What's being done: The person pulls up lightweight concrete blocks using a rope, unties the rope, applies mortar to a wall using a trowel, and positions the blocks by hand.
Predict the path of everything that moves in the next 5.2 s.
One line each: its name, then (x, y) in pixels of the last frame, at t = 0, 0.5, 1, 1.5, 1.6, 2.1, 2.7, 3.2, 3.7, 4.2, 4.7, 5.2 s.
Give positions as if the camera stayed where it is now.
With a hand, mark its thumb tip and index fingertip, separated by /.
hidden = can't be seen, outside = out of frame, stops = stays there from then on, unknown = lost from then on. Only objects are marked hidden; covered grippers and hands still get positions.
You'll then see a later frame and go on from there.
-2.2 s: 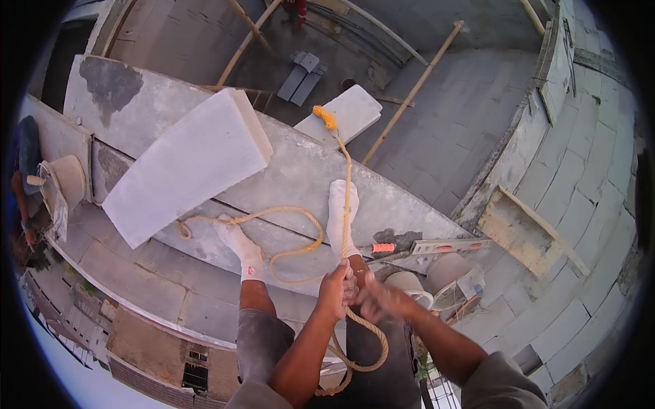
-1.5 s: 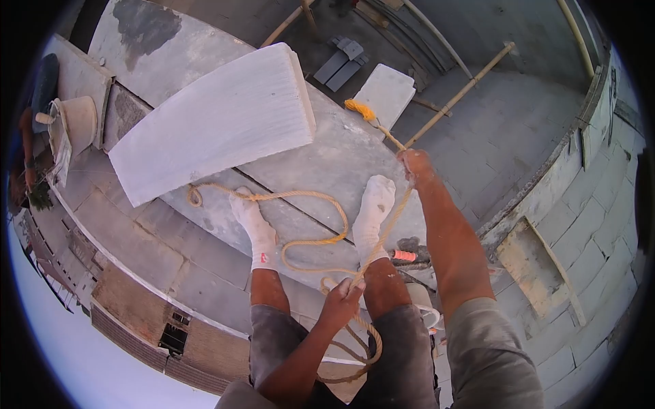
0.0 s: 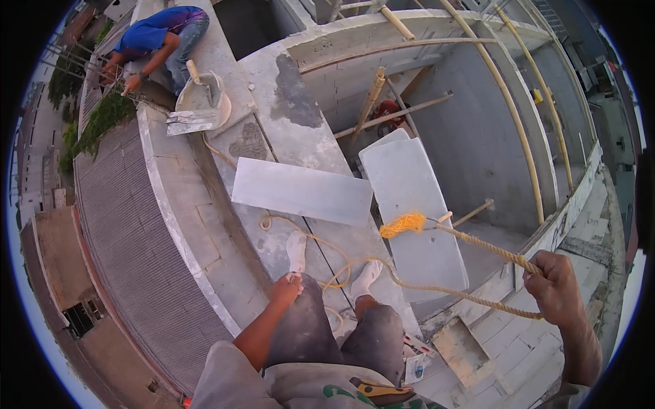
yellow rope with hook: (450, 261) (246, 230) (261, 197) (285, 204) (283, 204) (290, 200) (319, 216) (348, 220) (379, 240) (337, 269) (329, 270) (329, 270)
pair of long white concrete blocks: (411, 210) (308, 192) (296, 178) (301, 180) (301, 180) (301, 180) (301, 180) (301, 180) (307, 181) (304, 184) (300, 189) (302, 190)
left hand: (298, 275)/(300, 281) (311, 273)/(316, 275) (259, 254)/(264, 258) (290, 167)/(291, 179) (302, 166)/(304, 175) (288, 173)/(288, 183) (319, 193)/(320, 191) (359, 190)/(357, 196) (316, 153)/(309, 144) (311, 145)/(304, 145) (233, 132)/(231, 138) (231, 149)/(236, 154)
right hand: (534, 282)/(535, 285) (364, 276)/(368, 269) (316, 201)/(321, 196) (268, 254)/(273, 248) (264, 262)/(269, 255) (305, 163)/(309, 163) (330, 236)/(334, 233) (334, 220)/(330, 219) (416, 187)/(413, 193) (341, 279)/(343, 280) (380, 180)/(371, 185) (381, 191)/(373, 193)

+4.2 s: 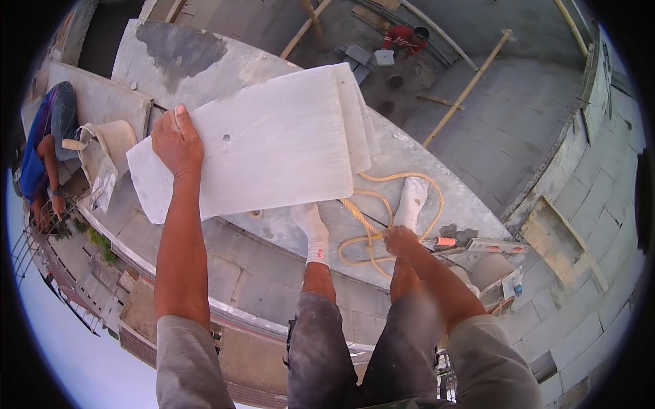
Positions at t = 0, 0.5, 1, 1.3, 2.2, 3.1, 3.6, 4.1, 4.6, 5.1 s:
yellow rope with hook: (374, 225) (364, 232) (364, 232) (364, 232) (364, 232) (381, 276) (372, 255) (364, 242) (369, 237) (362, 252)
pair of long white concrete blocks: (251, 145) (254, 150) (260, 146) (263, 170) (268, 205) (276, 203) (270, 181) (259, 164) (249, 169) (250, 163)
left hand: (184, 107)/(179, 115) (122, 172)/(133, 172) (147, 179)/(160, 174) (143, 178)/(157, 173) (191, 259)/(197, 257) (419, 252)/(409, 244) (387, 310)/(383, 307) (369, 258)/(366, 253) (387, 322)/(385, 321) (387, 334)/(382, 335)
right hand: (386, 238)/(390, 236) (356, 65)/(348, 79) (371, 82)/(360, 91) (391, 135)/(372, 134) (365, 132)/(354, 131) (357, 133)/(359, 132) (349, 97)/(354, 109) (341, 86)/(351, 99) (330, 89)/(346, 98) (376, 135)/(380, 129)

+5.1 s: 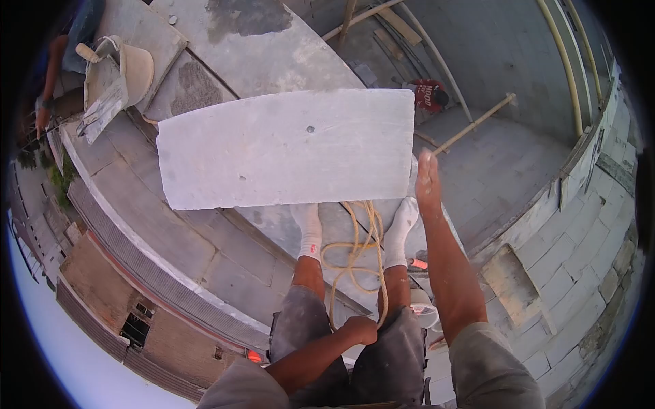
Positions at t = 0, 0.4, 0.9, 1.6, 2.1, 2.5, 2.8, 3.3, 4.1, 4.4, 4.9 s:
yellow rope with hook: (358, 256) (372, 267) (416, 357) (475, 280) (497, 269) (469, 253) (499, 283) (541, 294) (527, 318) (500, 321) (419, 251)
left hand: (371, 336)/(365, 337) (397, 388)/(389, 380) (378, 355)/(369, 346) (461, 253)/(450, 266) (475, 273)/(467, 284) (420, 263)/(416, 269) (426, 382)/(415, 383) (264, 303)/(268, 311) (434, 391)/(424, 379) (280, 382)/(275, 368) (344, 250)/(335, 244)
right hand: (422, 155)/(419, 152) (391, 297)/(397, 297) (539, 309)/(533, 315) (473, 285)/(452, 284) (464, 250)/(443, 247) (418, 271)/(401, 272) (465, 225)/(447, 223) (547, 246)/(536, 246) (449, 246)/(448, 230) (453, 227)/(455, 220) (401, 246)/(399, 254)

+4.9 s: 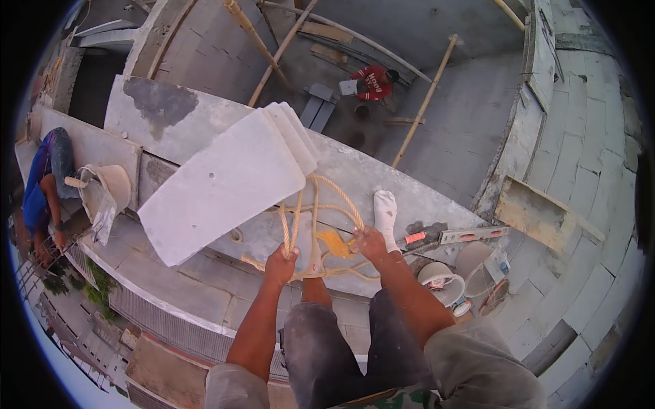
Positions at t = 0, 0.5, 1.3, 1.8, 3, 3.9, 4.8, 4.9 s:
yellow rope with hook: (315, 225) (369, 236) stops
short white concrete block: (348, 88) (348, 88) (348, 88) (348, 88) (363, 325) (414, 296) (410, 201) (407, 207)
left hand: (296, 252)/(290, 250) (269, 249)/(247, 244) (353, 116)/(332, 115) (360, 82)/(342, 92) (217, 319)/(289, 284) (394, 314)/(422, 273) (393, 211)/(409, 185) (389, 216)/(407, 192)
right hand: (353, 229)/(360, 237) (421, 199)/(423, 202) (458, 151)/(452, 160) (534, 144)/(524, 145) (440, 315)/(399, 283) (412, 306)/(436, 278) (407, 252)/(408, 250) (407, 253)/(408, 251)

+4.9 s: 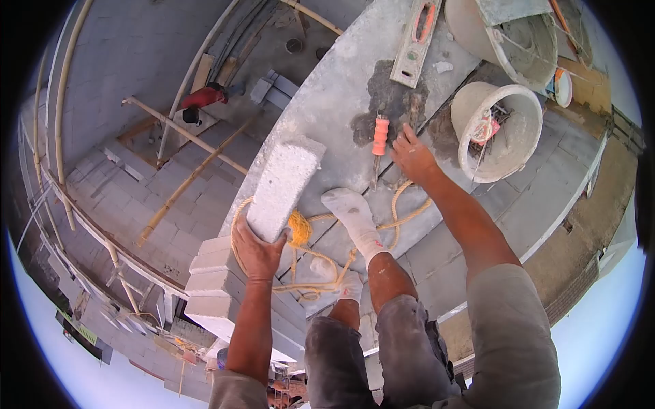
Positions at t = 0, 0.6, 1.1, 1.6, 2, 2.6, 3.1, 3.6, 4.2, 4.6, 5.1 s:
short white concrete block: (283, 189) (285, 183) (299, 182) (278, 175) (292, 183) (294, 176) (281, 175) (310, 183) (297, 174) (329, 120) (386, 86)
metal claw hammer: (411, 118) (419, 211) (351, 225) (393, 198) (406, 185) (407, 196) stops
small broken concrete chunk: hidden hidden hidden (405, 113) (405, 113) (373, 104) hidden hidden hidden hidden hidden
left hand: (283, 233)/(244, 213) (295, 211)/(252, 187) (307, 211)/(265, 189) (280, 203)/(241, 181) (302, 208)/(261, 191) (303, 211)/(260, 193) (280, 208)/(237, 181) (307, 214)/(268, 196) (320, 204)/(265, 194) (350, 145)/(286, 156) (382, 79)/(331, 111)
right hand: (400, 158)/(400, 152) (427, 229)/(437, 218) (367, 234)/(373, 222) (402, 221)/(410, 213) (401, 202)/(414, 194) (373, 108)/(405, 91) (415, 224)/(426, 214) (403, 232)/(410, 220) (423, 263)/(429, 256) (402, 247)/(407, 239) (437, 258)/(437, 260)

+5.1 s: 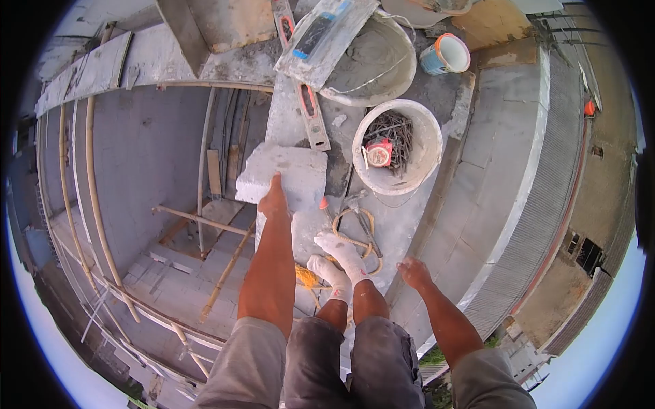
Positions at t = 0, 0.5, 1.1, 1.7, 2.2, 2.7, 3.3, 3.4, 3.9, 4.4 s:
short white concrete block: (283, 176) (291, 173) (289, 179) (277, 190) (277, 190) (277, 190) (277, 190) (277, 190) hidden hidden
left hand: (278, 174)/(269, 200) (295, 156)/(277, 185) (275, 183)/(262, 198) (253, 282)/(256, 284) (244, 366)/(247, 359) outside/(307, 407) (366, 406)/(378, 394) (367, 400)/(380, 388) outside outside/(378, 406)
right hand: (398, 265)/(404, 265) (386, 251)/(391, 248) (390, 254)/(397, 253) (382, 296)/(390, 290) (408, 329)/(422, 319) (303, 285)/(316, 276) (211, 397)/(212, 389) outside/(222, 403) (239, 403)/(239, 395) outside

